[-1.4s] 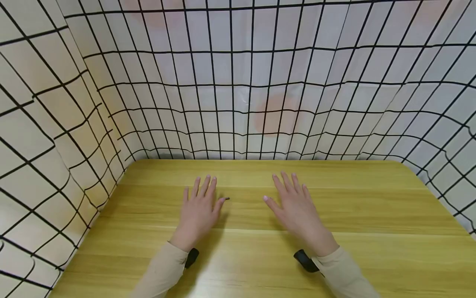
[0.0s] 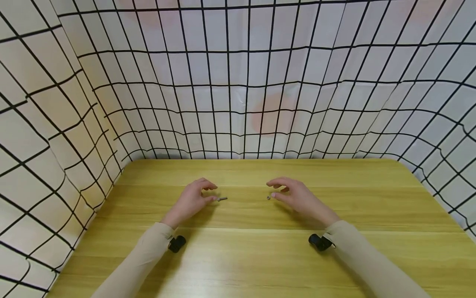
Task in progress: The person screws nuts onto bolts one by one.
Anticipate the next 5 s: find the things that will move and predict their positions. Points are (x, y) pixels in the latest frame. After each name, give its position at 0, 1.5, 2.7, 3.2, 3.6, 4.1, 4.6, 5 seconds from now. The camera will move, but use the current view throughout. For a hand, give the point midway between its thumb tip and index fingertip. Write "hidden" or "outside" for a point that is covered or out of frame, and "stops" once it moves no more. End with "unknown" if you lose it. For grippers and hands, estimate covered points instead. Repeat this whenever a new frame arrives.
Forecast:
small metal bolt: (222, 199) (223, 198) (222, 195) (222, 187) (223, 179) (225, 176) stops
small metal nut: (269, 198) (268, 197) (268, 197) (268, 196) (268, 196) (267, 192) (265, 186) (263, 185)
left hand: (227, 192) (229, 198) (228, 194) (227, 186) (229, 179) (231, 177) stops

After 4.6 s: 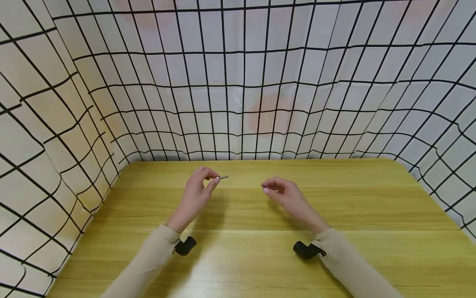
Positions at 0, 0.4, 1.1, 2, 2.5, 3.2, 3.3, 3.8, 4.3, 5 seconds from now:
small metal bolt: (223, 177) (224, 176) (225, 178) (229, 177) (235, 180) (239, 182) stops
small metal nut: (263, 187) (261, 186) (256, 180) (251, 177) (247, 179) (245, 181) (245, 182) (246, 183) stops
left hand: (229, 178) (229, 178) (230, 178) (234, 177) (239, 180) (244, 183) stops
right hand: (271, 187) (269, 185) (265, 181) (259, 177) (256, 179) (253, 181) (253, 182) stops

